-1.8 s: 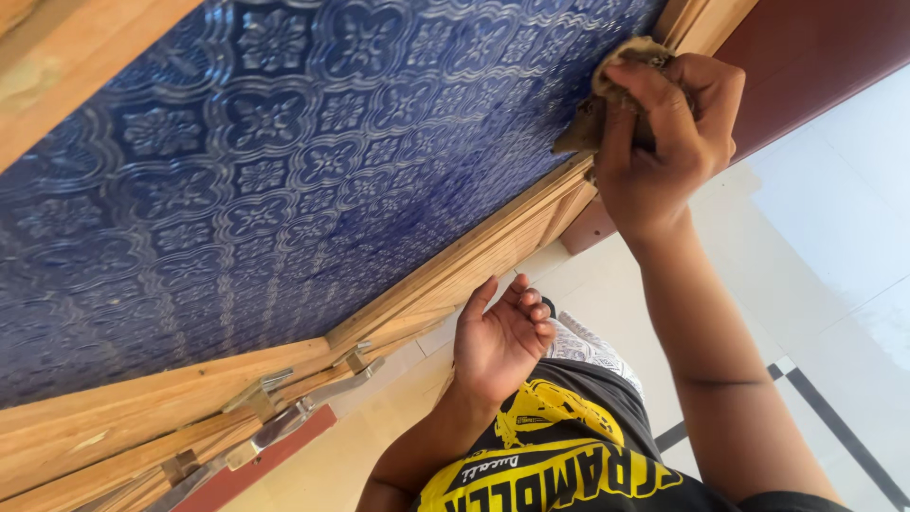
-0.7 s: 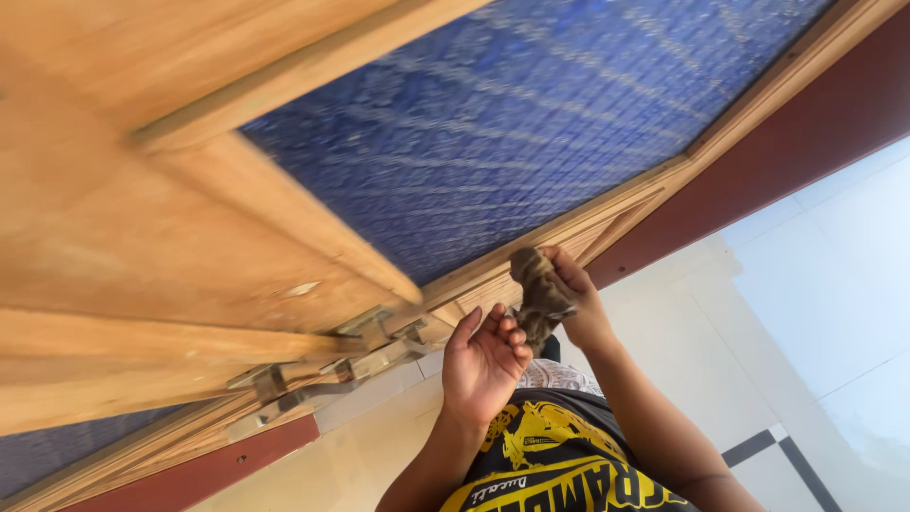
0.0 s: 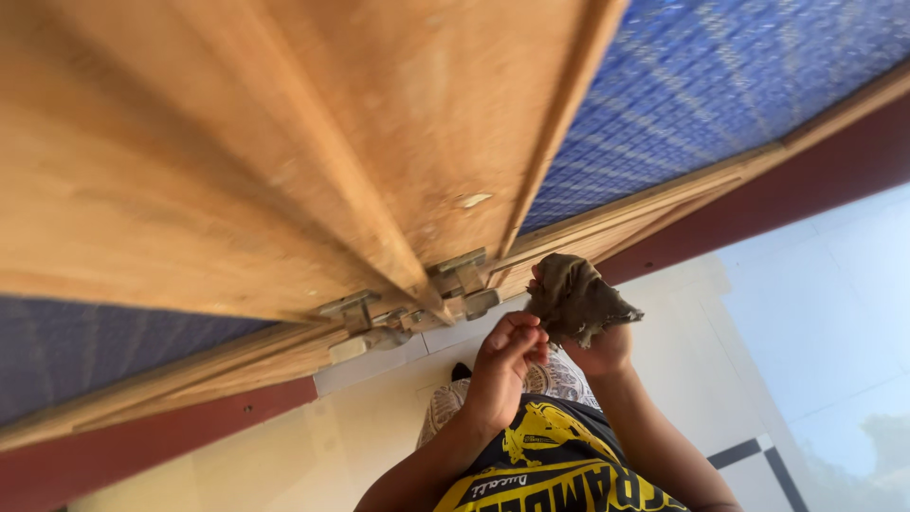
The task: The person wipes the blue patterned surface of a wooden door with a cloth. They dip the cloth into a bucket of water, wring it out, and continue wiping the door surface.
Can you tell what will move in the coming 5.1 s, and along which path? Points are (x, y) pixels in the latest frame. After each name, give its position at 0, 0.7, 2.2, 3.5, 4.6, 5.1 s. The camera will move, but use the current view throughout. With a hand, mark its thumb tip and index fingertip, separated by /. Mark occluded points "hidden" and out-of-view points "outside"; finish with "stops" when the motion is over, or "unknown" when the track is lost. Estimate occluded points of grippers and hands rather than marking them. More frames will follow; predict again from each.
brown cleaning cloth: (576, 299) (561, 339) (487, 267) (512, 282) (445, 312) (439, 296)
left hand: (532, 332)/(536, 325) (535, 327)/(533, 319) (456, 340)/(478, 322) (445, 349)/(463, 335) (386, 385)/(399, 378) (373, 396)/(386, 391)
right hand: (592, 277)/(562, 270) (564, 303)/(545, 291) (508, 272)/(460, 269) (498, 273)/(497, 259) (443, 336)/(450, 308) (447, 309)/(453, 276)

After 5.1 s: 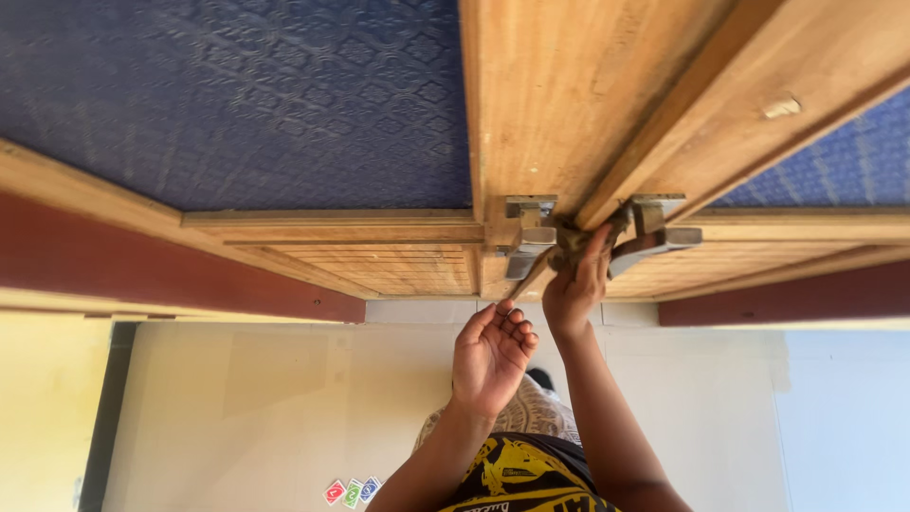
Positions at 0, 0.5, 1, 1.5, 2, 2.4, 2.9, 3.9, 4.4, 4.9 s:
brown cleaning cloth: (580, 242) (564, 294) (523, 337) (475, 440) outside outside outside outside outside outside
left hand: (490, 308)/(505, 307) (474, 322)/(489, 319) (455, 394)/(468, 386) outside outside outside outside outside outside outside
right hand: (580, 258)/(605, 225) (577, 305)/(582, 263) (539, 323)/(516, 293) (477, 407)/(444, 400) outside outside outside outside outside outside

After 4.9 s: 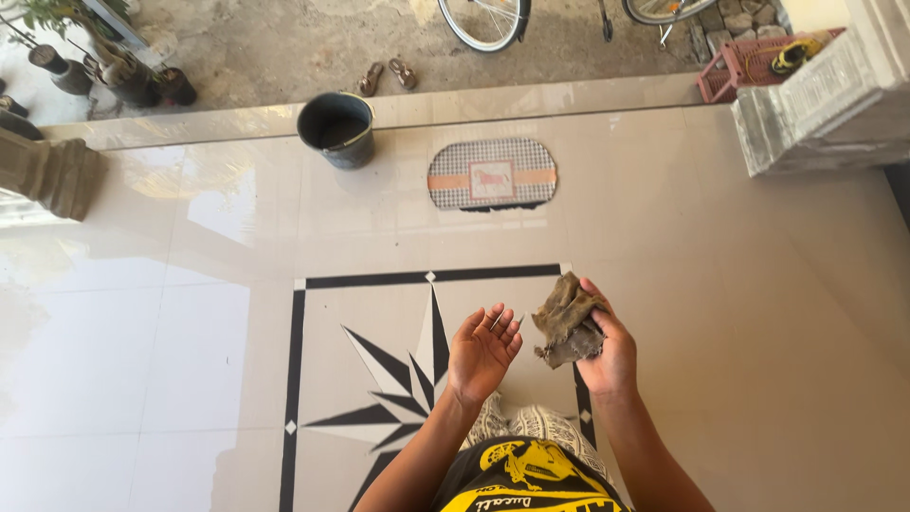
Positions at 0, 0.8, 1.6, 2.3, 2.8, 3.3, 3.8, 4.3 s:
brown cleaning cloth: (567, 321) (539, 158) (565, 33) outside outside outside outside outside
left hand: (481, 312)/(498, 310) (481, 165)/(495, 162) (519, 48)/(530, 49) outside outside outside outside outside
right hand: (595, 309)/(582, 281) (557, 143)/(543, 122) (596, 10)/outside outside outside outside outside outside

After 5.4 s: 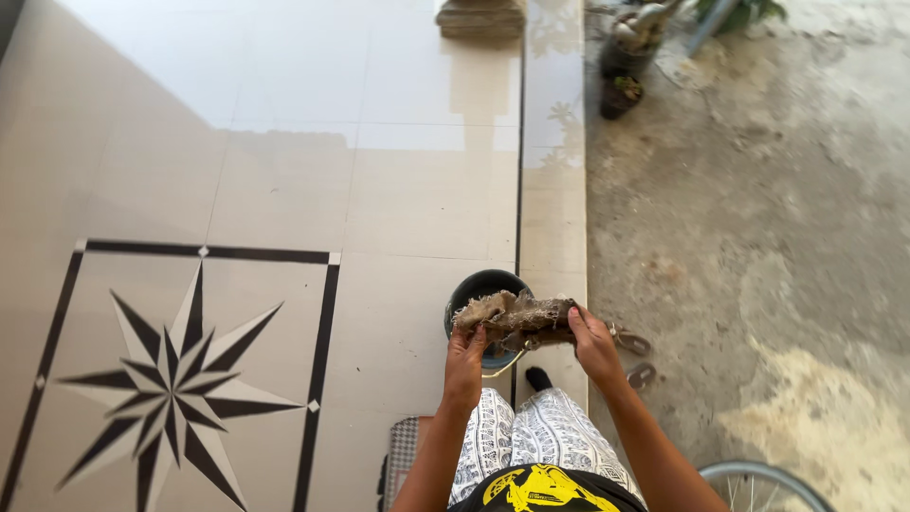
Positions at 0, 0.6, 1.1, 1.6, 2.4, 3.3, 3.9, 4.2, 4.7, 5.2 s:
brown cleaning cloth: (515, 319) (521, 322) (507, 316) (494, 306) (481, 317) (487, 312) (481, 320) stops
left hand: (479, 327)/(482, 313) (488, 319)/(487, 309) (472, 322)/(472, 312) (464, 318)/(459, 310) (464, 317)/(456, 310) (489, 315)/(476, 314) (466, 300)/(484, 301) (463, 299)/(473, 297) (458, 299)/(472, 296) (459, 302)/(455, 306)
right hand: (572, 310)/(555, 306) (549, 294)/(538, 291) (549, 295)/(537, 287) (536, 290)/(524, 284) (493, 303)/(484, 300) (485, 315)/(486, 308) (480, 320)/(475, 317) (472, 332)/(469, 326) (466, 297)/(472, 301) (478, 306)/(477, 291)

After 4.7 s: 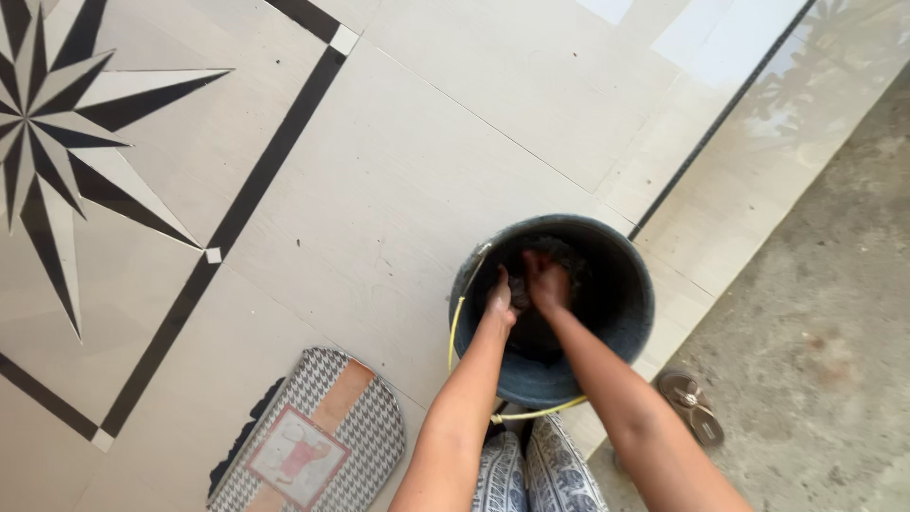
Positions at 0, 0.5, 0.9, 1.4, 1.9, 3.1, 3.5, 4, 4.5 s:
brown cleaning cloth: (519, 290) (518, 284) (516, 288) (513, 293) (520, 283) (536, 315) (565, 328) (570, 337) (560, 334)
left hand: (506, 238)/(532, 247) (504, 244)/(492, 244) (523, 258)/(533, 257) (516, 270)/(526, 278) (497, 265)/(491, 259) (531, 263)/(552, 286) (591, 307)/(594, 304) (560, 322)/(587, 315) (610, 319)/(603, 328)
right hand: (520, 241)/(527, 251) (528, 258)/(542, 234) (506, 244)/(509, 245) (494, 298)/(491, 287) (514, 236)/(531, 210) (539, 318)/(540, 315) (555, 292)/(549, 285) (586, 315)/(583, 263) (540, 288)/(521, 261)

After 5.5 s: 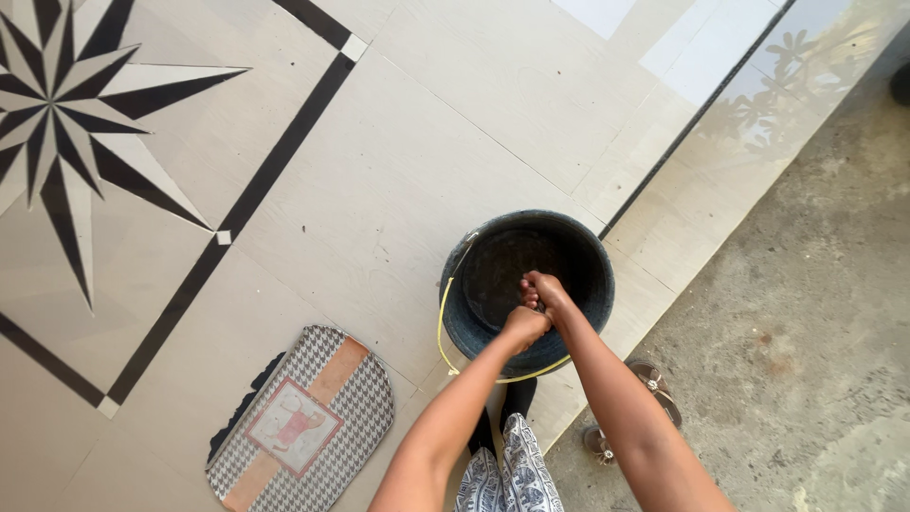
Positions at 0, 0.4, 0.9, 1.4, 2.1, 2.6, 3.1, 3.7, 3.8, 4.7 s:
brown cleaning cloth: (539, 306) (547, 305) (541, 346) (550, 339) (551, 342) (563, 342) (598, 470) outside outside outside
left hand: (561, 317)/(552, 326) (551, 298)/(556, 320) (567, 344)/(559, 354) (578, 338)/(570, 355) (596, 339)/(590, 347) (591, 366)/(597, 380) (620, 499)/outside outside outside outside
right hand: (516, 265)/(522, 279) (581, 280)/(550, 260) (538, 269)/(554, 318) (532, 277)/(547, 312) (539, 271)/(550, 313) (608, 285)/(557, 278) (709, 429)/(675, 416) outside outside outside

